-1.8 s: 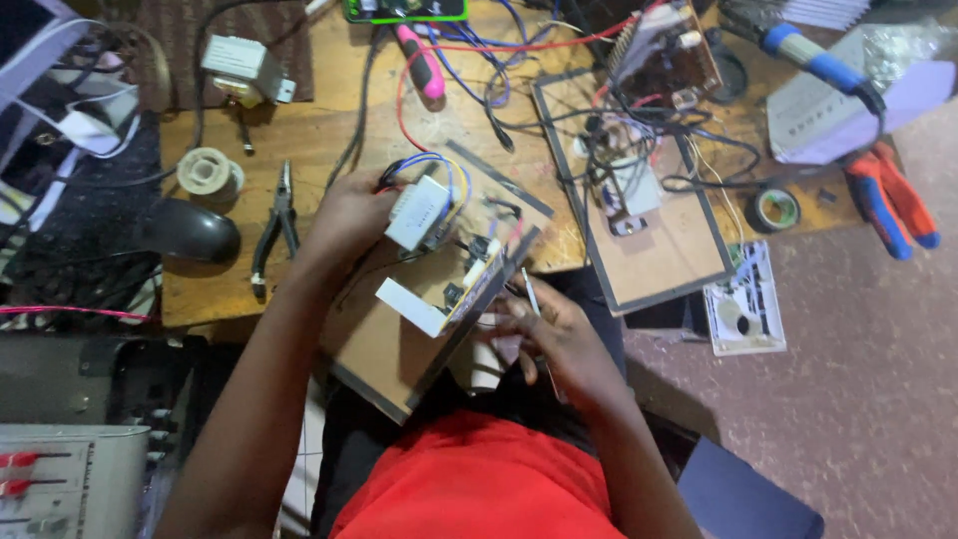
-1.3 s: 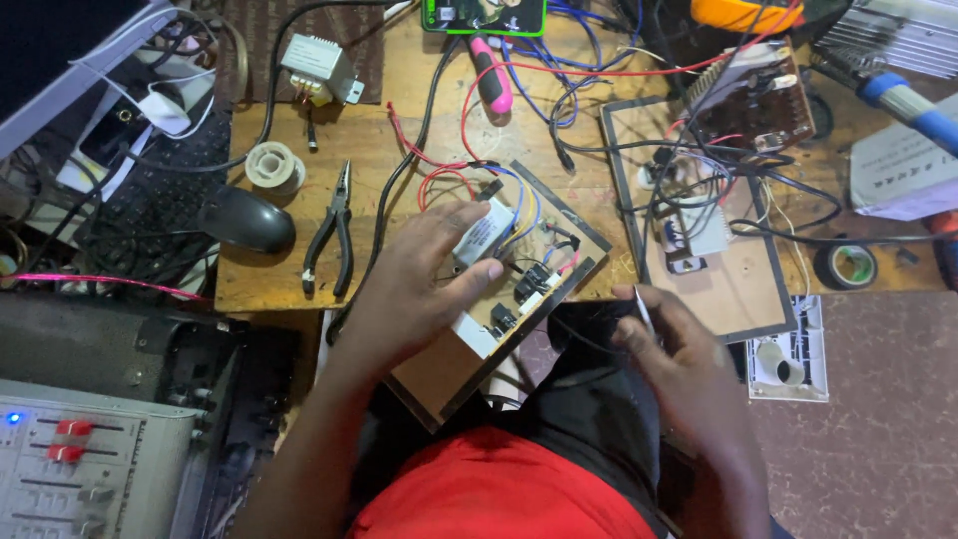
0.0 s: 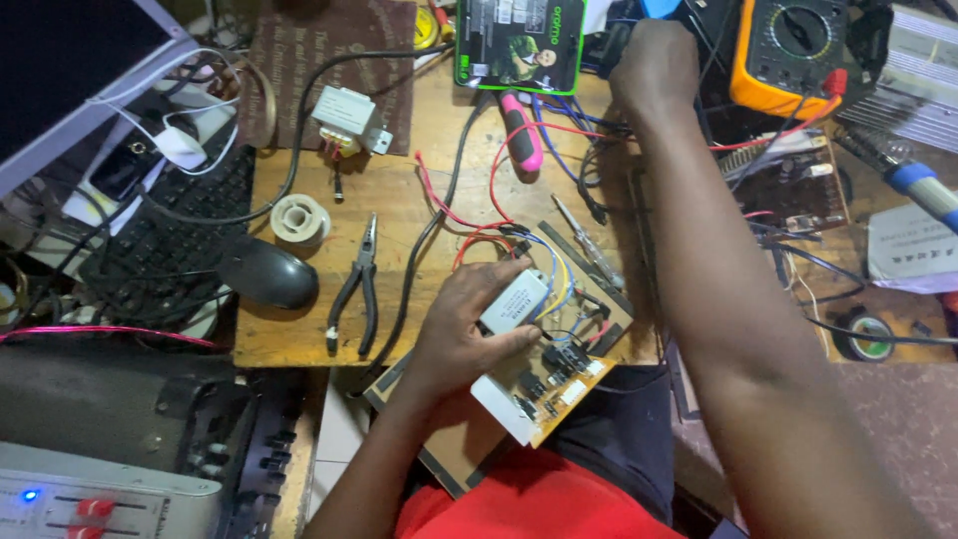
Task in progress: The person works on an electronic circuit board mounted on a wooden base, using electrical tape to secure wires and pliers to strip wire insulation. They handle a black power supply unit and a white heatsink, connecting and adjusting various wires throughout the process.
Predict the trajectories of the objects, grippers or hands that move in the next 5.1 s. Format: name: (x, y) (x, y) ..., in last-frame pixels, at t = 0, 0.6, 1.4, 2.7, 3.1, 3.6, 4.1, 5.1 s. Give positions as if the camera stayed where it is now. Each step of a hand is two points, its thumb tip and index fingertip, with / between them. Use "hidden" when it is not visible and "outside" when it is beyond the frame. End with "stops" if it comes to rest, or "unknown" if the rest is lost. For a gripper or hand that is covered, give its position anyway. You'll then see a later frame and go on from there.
left hand: (536, 331)/(527, 264) (534, 337)/(527, 267) (546, 338)/(531, 259) (528, 300)/(532, 267) (526, 301)/(530, 270) (527, 264)/(525, 247) (530, 254)/(520, 263) (499, 294)/(511, 254)
right hand: (637, 66)/(643, 54) (634, 70)/(636, 72) (589, 271)/(589, 254) (552, 284)/(560, 279) (547, 280)/(561, 280) (567, 287)/(568, 276) (597, 425)/(586, 398) (624, 385)/(604, 385)

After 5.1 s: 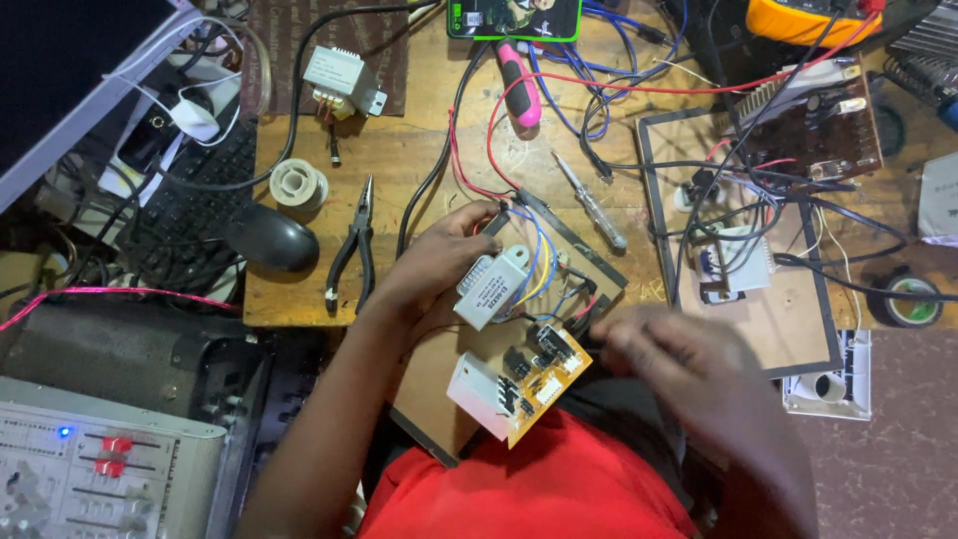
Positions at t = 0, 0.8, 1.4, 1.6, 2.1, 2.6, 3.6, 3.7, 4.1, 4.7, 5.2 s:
wooden base with circuit board, transformer and heatsink: (501, 322) (482, 296) (612, 257) (549, 245) (461, 258) (433, 276) (495, 328) (499, 328) (492, 328) stops
left hand: (492, 252)/(508, 213) (489, 214)/(503, 155) (609, 372)/(557, 118) (594, 289)/(486, 50) (337, 268)/(287, 120) (296, 286)/(258, 166) (409, 351)/(399, 355) (423, 354)/(408, 356) (451, 268)/(462, 253) (521, 220)/(523, 178) (597, 254)/(616, 248)
right hand: (610, 341)/(593, 342) (590, 190)/(587, 171) (611, 201)/(610, 189) (605, 216)/(603, 208) (553, 255)/(552, 259) (527, 246)/(522, 212) (619, 369)/(594, 370) (645, 335)/(617, 324) (603, 243)/(593, 231) (598, 285)/(599, 262) (604, 290)/(608, 281)

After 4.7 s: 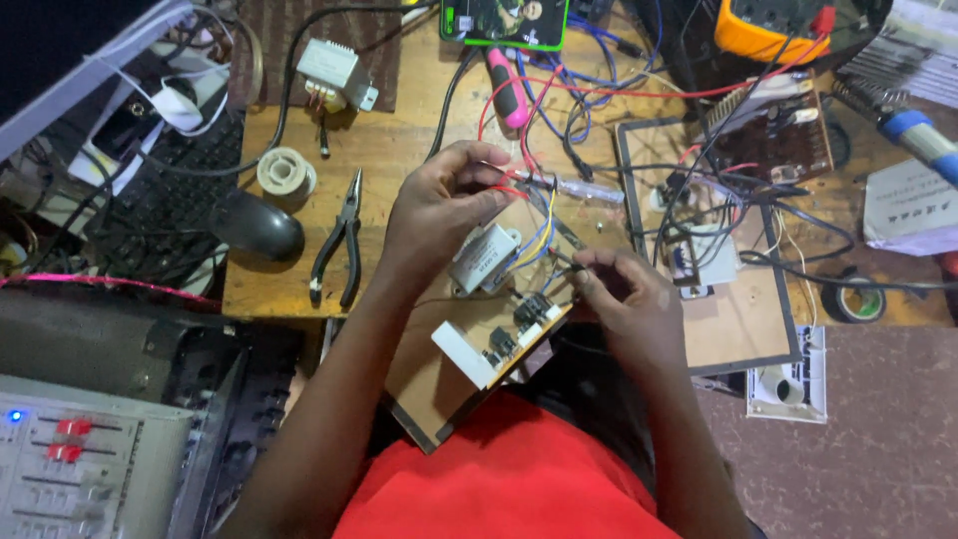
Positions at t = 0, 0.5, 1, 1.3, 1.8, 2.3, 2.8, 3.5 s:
left hand: (509, 203)/(512, 163) (580, 234)/(599, 229) (575, 228)/(589, 205) (577, 227)/(583, 210) (571, 220)/(588, 213) (570, 240)/(580, 219) (576, 234)/(584, 225) (577, 235)/(585, 227)
right hand: (579, 270)/(580, 249) (585, 273)/(589, 265) (592, 226)/(590, 213) (595, 226)/(599, 190) (603, 229)/(612, 216) (594, 243)/(599, 236) (601, 237)/(612, 226) (602, 232)/(603, 227)

